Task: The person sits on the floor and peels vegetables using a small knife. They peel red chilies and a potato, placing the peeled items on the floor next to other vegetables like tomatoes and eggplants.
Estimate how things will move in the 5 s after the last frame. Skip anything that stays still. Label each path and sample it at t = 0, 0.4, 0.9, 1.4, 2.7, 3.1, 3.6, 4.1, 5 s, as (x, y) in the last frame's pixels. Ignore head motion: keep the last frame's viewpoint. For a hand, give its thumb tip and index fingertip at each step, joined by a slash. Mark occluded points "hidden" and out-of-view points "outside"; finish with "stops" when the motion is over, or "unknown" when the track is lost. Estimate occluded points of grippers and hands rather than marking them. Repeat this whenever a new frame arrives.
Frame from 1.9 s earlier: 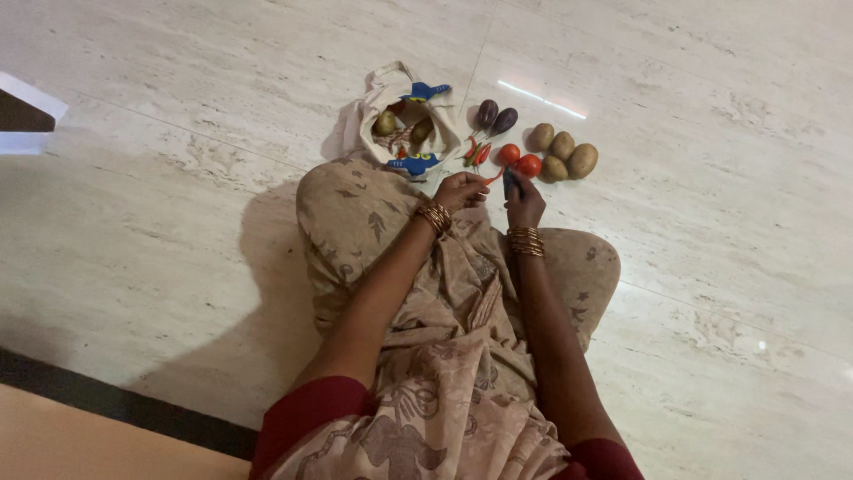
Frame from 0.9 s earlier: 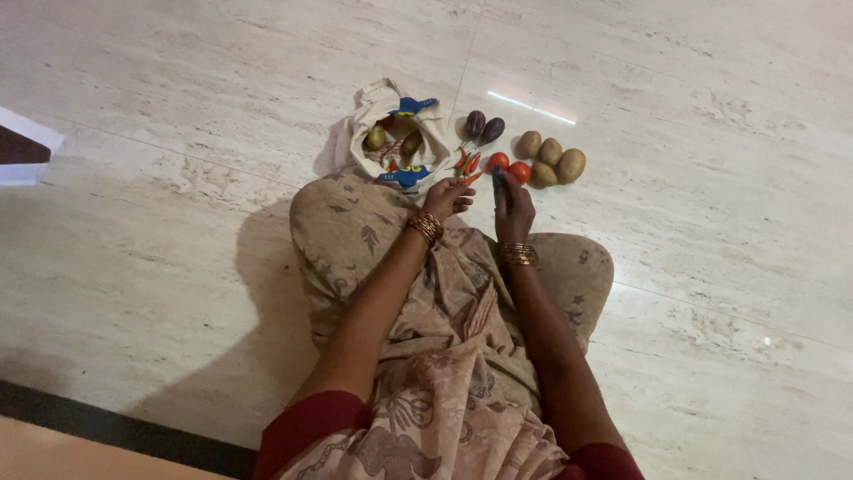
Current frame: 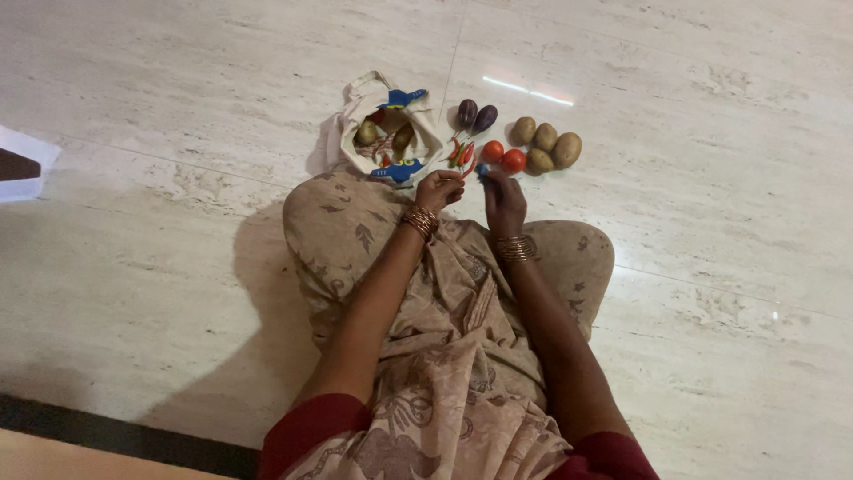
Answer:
red chili pepper: (467, 172) (464, 179) (452, 182) (467, 177) (465, 186) (470, 182) (464, 180) (460, 177) (467, 177)
small blue knife: (484, 172) (477, 173) (463, 179) (500, 166) (476, 179) (504, 170) (472, 177) (472, 174) (459, 182)
right hand: (490, 185)/(492, 173) (482, 187)/(482, 176) (473, 199)/(467, 183) (502, 179)/(504, 165) (482, 193)/(481, 180) (506, 184)/(510, 170) (480, 190)/(482, 174) (481, 191)/(478, 174) (473, 201)/(464, 184)

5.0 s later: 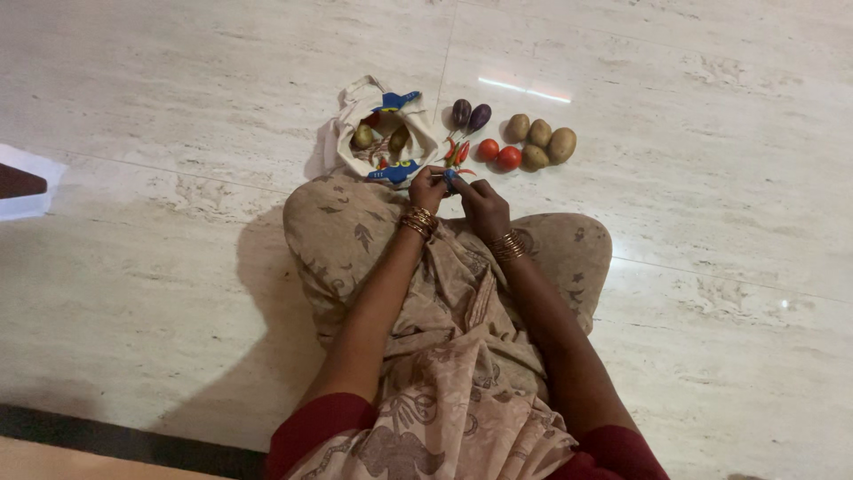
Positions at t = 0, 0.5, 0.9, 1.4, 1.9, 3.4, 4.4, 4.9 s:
red chili pepper: (460, 172) (462, 167) (459, 174) (459, 172) (456, 174) (453, 188) (447, 182) (464, 188)
small blue knife: (450, 176) (491, 166) (447, 179) (484, 165) (454, 170) (468, 180) (459, 183) (482, 174)
left hand: (450, 176)/(447, 169) (449, 171)/(447, 169) (451, 177)/(448, 165) (452, 175)/(448, 168) (449, 179)/(447, 169) (451, 190)/(446, 179) (446, 186)/(447, 175) (456, 191)/(460, 187)
right hand: (465, 195)/(455, 178) (497, 175)/(499, 160) (460, 198)/(449, 184) (491, 179)/(491, 162) (471, 188)/(462, 175) (482, 195)/(475, 180) (474, 204)/(466, 189) (491, 189)/(489, 176)

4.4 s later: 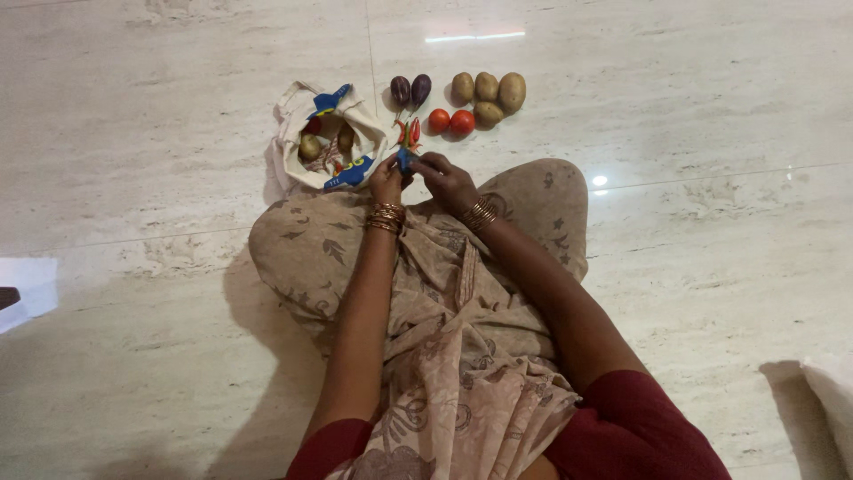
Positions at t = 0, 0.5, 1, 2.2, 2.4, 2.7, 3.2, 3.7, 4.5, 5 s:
red chili pepper: (403, 157) (420, 159) (409, 156) (424, 155) (419, 149) (406, 150) (414, 144) (402, 139) (413, 143) (428, 144)
small blue knife: (405, 159) (430, 140) (403, 158) (427, 137) (433, 133) (400, 155) (437, 129) (393, 155) (406, 140) (423, 130)
left hand: (402, 162)/(400, 150) (413, 165)/(417, 159) (403, 158)/(409, 155) (415, 163)/(418, 162) (412, 160)/(413, 160) (405, 155)/(406, 156) (410, 154)/(410, 149) (405, 148)/(401, 140) (412, 147)/(418, 142) (419, 153)/(428, 145)
right hand: (427, 176)/(412, 163) (444, 153)/(438, 141) (424, 177)/(411, 162) (441, 149)/(433, 138) (445, 145)/(440, 131) (421, 170)/(407, 160) (446, 138)/(444, 125) (415, 167)/(400, 159) (426, 152)/(414, 141) (437, 143)/(429, 129)

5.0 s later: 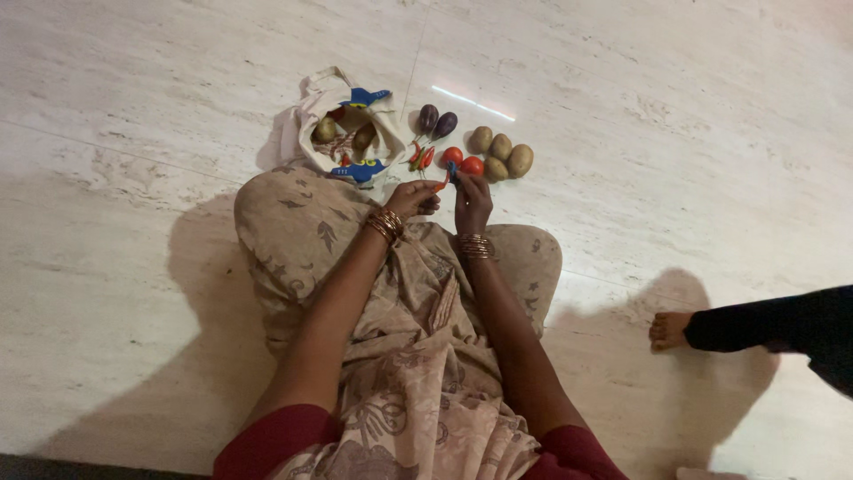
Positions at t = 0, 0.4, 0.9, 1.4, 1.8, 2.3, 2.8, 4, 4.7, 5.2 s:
red chili pepper: (441, 184) (430, 183) (443, 182) (431, 179) (434, 179) (436, 184) (425, 176) (438, 188) (422, 185) (423, 189)
small blue knife: (453, 171) (430, 178) (459, 172) (428, 180) (466, 177) (450, 180) (434, 179) (453, 176) (433, 185) (472, 181)
left hand: (431, 189)/(439, 185) (425, 178)/(432, 178) (431, 185)/(438, 183) (424, 180)/(432, 179) (425, 182)/(432, 179) (429, 186)/(437, 183) (421, 180)/(427, 175) (431, 192)/(438, 188) (421, 185)/(427, 181) (418, 191)/(419, 190)
right hand: (460, 186)/(459, 172) (446, 197)/(439, 182) (464, 182)/(465, 169) (443, 199)/(435, 184) (472, 188)/(474, 173) (456, 197)/(451, 182) (444, 202)/(437, 185) (462, 198)/(460, 179) (446, 204)/(439, 185) (477, 195)/(479, 178)

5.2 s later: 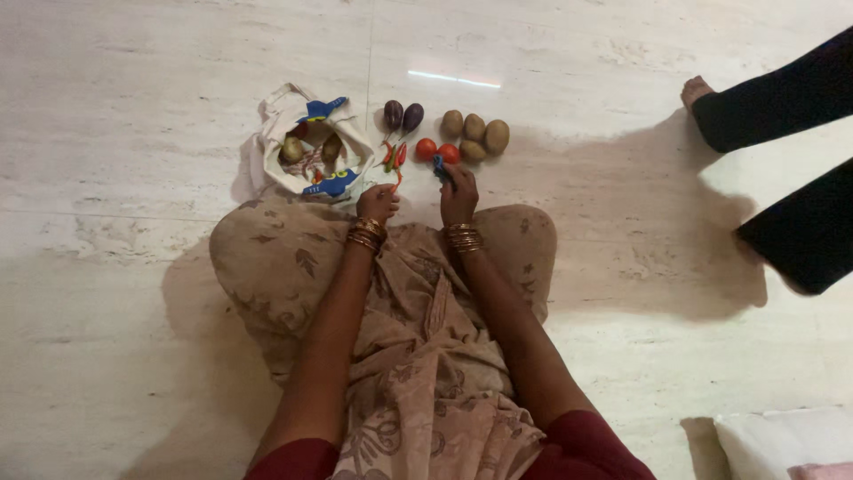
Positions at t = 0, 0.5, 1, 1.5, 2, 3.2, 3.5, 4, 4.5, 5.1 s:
red chili pepper: (397, 183) (386, 158) (383, 154) (373, 160) stops
small blue knife: (441, 168) (435, 169) (433, 173) (430, 178) (432, 175) (430, 169) (429, 170) (432, 174) (437, 149) (416, 165)
small oval potato: (331, 149) (331, 149) (331, 149) (331, 149) (331, 149) (316, 141) (301, 125) (348, 119) (400, 149) (413, 144)
left hand: (393, 187)/(394, 185) (388, 165)/(384, 158) (391, 162)/(385, 154) (366, 144)/(364, 139) (299, 183)/(294, 175) (322, 157)/(308, 137) (316, 143)/(299, 127) (347, 140)/(347, 134) (405, 166)/(398, 152) (415, 182)/(420, 135)
right hand: (449, 181)/(446, 164) (444, 183)/(442, 165) (438, 184)/(438, 169) (439, 187)/(436, 173) (441, 184)/(439, 170) (438, 178)/(436, 166) (439, 179)/(438, 166) (441, 181)/(440, 170) (439, 170)/(444, 151) (428, 179)/(419, 163)

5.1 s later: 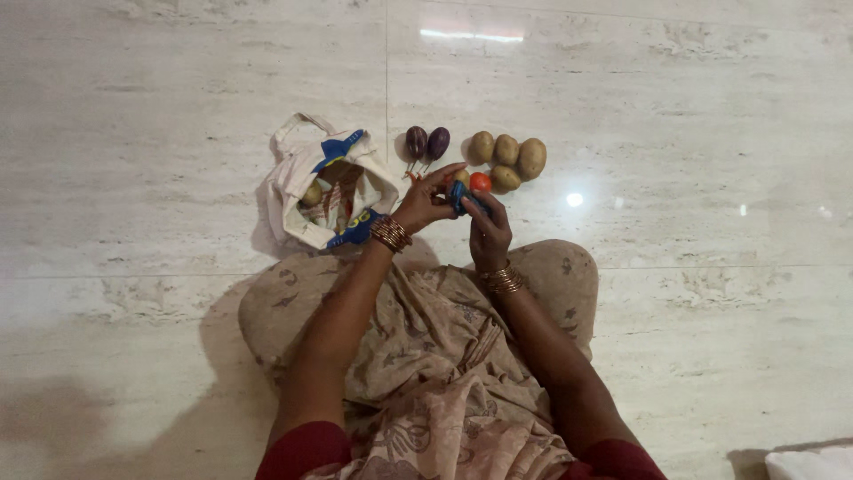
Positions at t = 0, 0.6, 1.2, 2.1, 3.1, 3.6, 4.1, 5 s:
small oval potato: (458, 181) (458, 221) (449, 197) (434, 186) (452, 205) (444, 182) (452, 202) (449, 201)
left hand: (461, 213)/(464, 164) (459, 241)/(460, 190) (453, 222)/(447, 178) (442, 207)/(431, 170) (459, 226)/(451, 180) (449, 205)/(439, 161) (454, 224)/(447, 176) (454, 222)/(443, 178)
right hand: (475, 211)/(465, 199) (483, 216)/(474, 200) (470, 223)/(457, 211) (466, 222)/(455, 208) (477, 213)/(469, 196) (468, 214)/(455, 203) (472, 197)/(464, 180) (472, 202)/(464, 184)

